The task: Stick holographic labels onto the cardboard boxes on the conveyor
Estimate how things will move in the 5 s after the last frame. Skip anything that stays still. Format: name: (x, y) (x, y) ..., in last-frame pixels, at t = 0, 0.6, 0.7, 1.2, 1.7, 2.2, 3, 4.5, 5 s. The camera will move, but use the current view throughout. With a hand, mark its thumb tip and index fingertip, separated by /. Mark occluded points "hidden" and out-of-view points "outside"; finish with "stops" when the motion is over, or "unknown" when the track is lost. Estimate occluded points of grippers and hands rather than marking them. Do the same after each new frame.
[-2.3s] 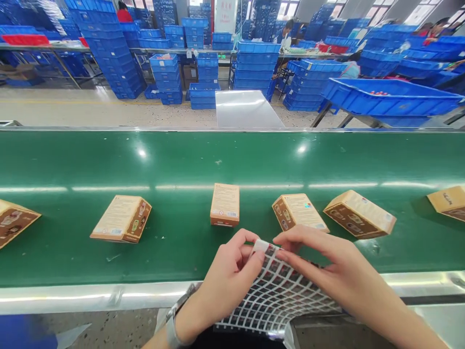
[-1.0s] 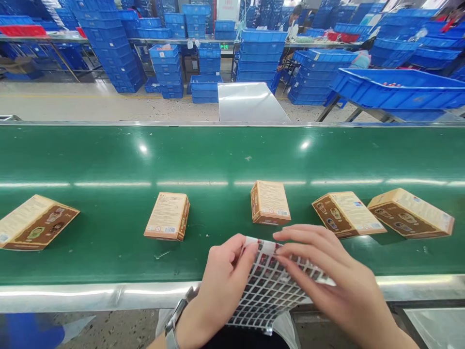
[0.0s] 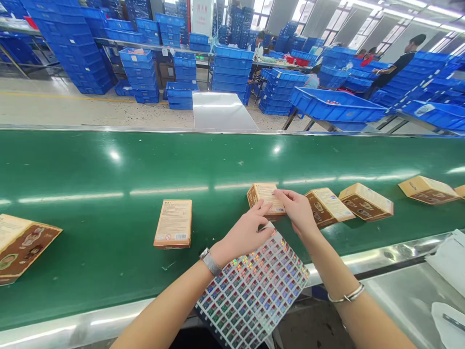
holographic label sheet: (253, 289) (271, 276) (261, 279) (245, 287) (241, 288) (235, 299) (259, 295) (233, 291) (227, 296)
left hand: (274, 230)/(266, 243) (267, 219)/(268, 237) (259, 228)/(258, 240) (242, 260)/(238, 281) (236, 254)/(237, 273) (253, 265)/(252, 269) (271, 254)/(267, 261) (227, 264)/(229, 269) (224, 263)/(229, 270)
right hand: (273, 189)/(272, 195) (287, 205)/(284, 204) (275, 234)/(271, 230) (254, 253)/(246, 250) (261, 252)/(253, 260) (258, 202)/(258, 207) (286, 197)/(291, 198) (258, 265)/(260, 283) (253, 269)/(253, 279)

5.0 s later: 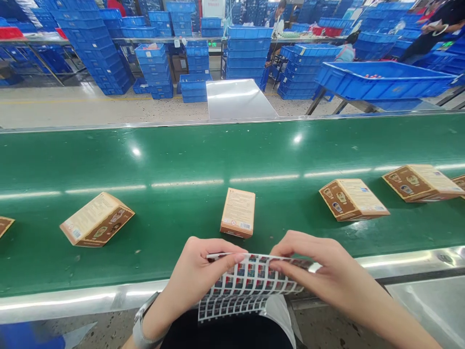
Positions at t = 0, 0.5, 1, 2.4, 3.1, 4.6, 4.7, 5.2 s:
holographic label sheet: (247, 283) (249, 285) (252, 284) (284, 287) (306, 284) (246, 280) (245, 279) (257, 278)
small holographic label: hidden hidden hidden hidden hidden (251, 185) (252, 186) (267, 187)
left hand: (244, 252)/(248, 259) (245, 256)/(251, 264) (246, 252)/(250, 266) (313, 245)/(319, 255) (329, 237)/(337, 246) (257, 244)/(261, 251) (258, 242)/(264, 250) (270, 239)/(270, 252)
right hand: (273, 259)/(273, 269) (273, 256)/(277, 273) (285, 253)/(284, 260) (321, 194)/(320, 195) (355, 183)/(357, 187) (252, 183)/(253, 188) (252, 185)/(256, 191) (267, 185)/(270, 190)

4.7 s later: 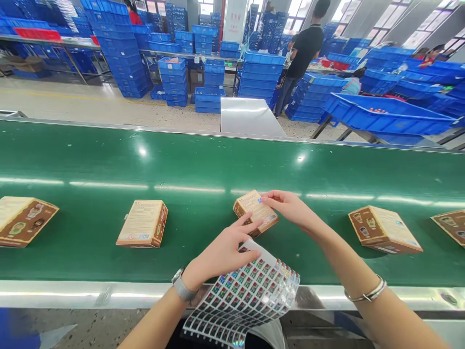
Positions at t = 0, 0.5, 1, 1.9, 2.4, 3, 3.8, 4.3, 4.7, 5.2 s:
holographic label sheet: (243, 293) (256, 294) (265, 299) (254, 292) (248, 291) (257, 300) (280, 300) (255, 292) (227, 304) (224, 303)
small holographic label: (259, 200) (274, 203) (296, 201) (326, 206) (326, 206) (326, 206) (326, 206) (326, 206) hidden hidden
small holographic label: hidden hidden hidden hidden (262, 263) (254, 216) (298, 222) stops
small holographic label: hidden hidden hidden hidden hidden hidden hidden (273, 270) (244, 220) (205, 212)
left hand: (259, 256)/(265, 265) (271, 255)/(271, 268) (287, 256)/(291, 266) (250, 267)/(252, 279) (244, 268)/(247, 283) (256, 289)/(264, 307) (278, 283)/(289, 296) (246, 268)/(253, 281) (212, 291)/(223, 298) (214, 296)/(222, 300)
right hand: (259, 199)/(260, 205) (272, 201)/(274, 206) (296, 190)/(295, 194) (277, 262)/(267, 257) (277, 266)/(273, 273) (258, 214)/(261, 225) (294, 213)/(294, 214) (278, 270)/(271, 271) (255, 230)/(250, 224) (212, 207)/(213, 209)

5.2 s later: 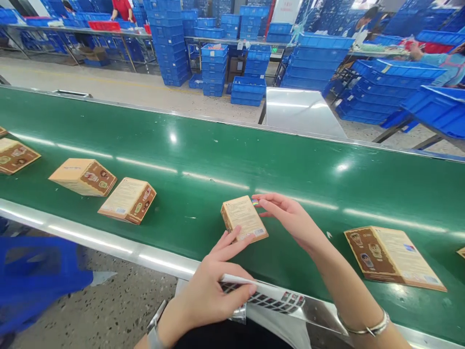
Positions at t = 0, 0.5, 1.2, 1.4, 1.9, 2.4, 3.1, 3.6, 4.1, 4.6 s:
holographic label sheet: (260, 297) (274, 298) (298, 306) (280, 295) (254, 289) (225, 293) (250, 303) (267, 312) (276, 330) (238, 336)
tan and brown cardboard box: (83, 177) (83, 177) (83, 177) (83, 177) (83, 177) (83, 177) (83, 177) (83, 177) (83, 177) (215, 231)
small holographic label: (255, 202) (265, 213) (297, 221) (297, 221) (297, 221) (297, 221) (297, 221) (297, 221) (297, 221) hidden
small holographic label: hidden hidden hidden hidden (298, 258) (222, 186) (233, 215) (250, 219) hidden hidden
left hand: (250, 287)/(257, 293) (269, 294)/(278, 302) (288, 295)/(299, 299) (269, 273)/(275, 285) (242, 254)/(248, 265) (211, 280)/(219, 287) (242, 296)/(247, 302) (264, 308)/(266, 314) (277, 332)/(274, 340) outside
right hand: (256, 199)/(252, 202) (264, 208)/(264, 216) (309, 209)/(305, 206) (314, 251)/(300, 244) (302, 269)/(299, 269) (220, 206)/(220, 186) (232, 209)/(234, 217) (248, 215)/(251, 221) (255, 205)/(254, 190) (220, 222)/(212, 195)

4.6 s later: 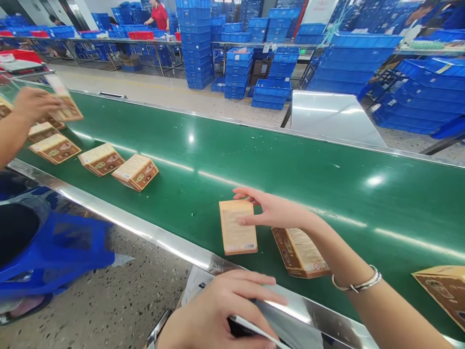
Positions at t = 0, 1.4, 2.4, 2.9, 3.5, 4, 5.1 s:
holographic label sheet: (254, 332) (288, 312) (327, 325) (317, 304) (284, 305) (275, 290) (258, 298)
tan and brown cardboard box: (238, 227) (280, 223) (311, 232) outside stops
small holographic label: hidden (306, 215) (322, 226) (352, 232) stops
small holographic label: hidden hidden hidden hidden hidden (296, 267) (278, 198)
left hand: outside (281, 301)/(285, 306) (329, 310)/(328, 319) (311, 275)/(312, 285) (269, 255)/(272, 234) (280, 268)/(270, 276) (266, 281)/(261, 281)
right hand: (239, 220)/(232, 193) (310, 218)/(302, 220) (323, 220)/(331, 222) (381, 244)/(356, 236) (318, 274)/(312, 253) (303, 273)/(295, 256) (281, 196)/(275, 199)

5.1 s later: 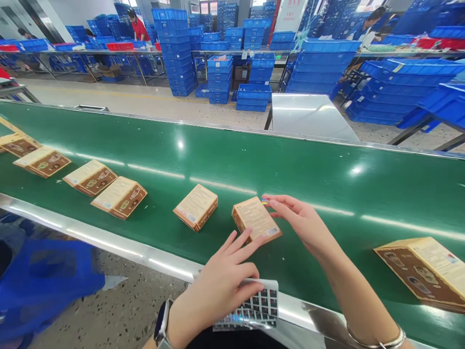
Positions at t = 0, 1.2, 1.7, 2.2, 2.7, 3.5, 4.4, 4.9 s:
holographic label sheet: (254, 306) (285, 315) (291, 322) (284, 317) (293, 317) (291, 317) (298, 328) (318, 339)
small holographic label: (264, 201) outside stops
small holographic label: hidden hidden hidden hidden hidden (315, 289) (336, 233) (354, 241)
left hand: (260, 287)/(256, 287) (301, 303)/(291, 299) (309, 304)/(293, 283) (286, 286)/(266, 300) (290, 285)/(288, 299) (289, 283)/(277, 296) (325, 316)/(309, 313) (350, 325)/(327, 319)
right hand: (267, 199)/(262, 201) (307, 208)/(313, 204) (311, 288)/(296, 269) (310, 288)/(295, 274) (308, 286)/(304, 299) (328, 291)/(313, 295) (339, 226)/(326, 234) (350, 236)/(347, 242)

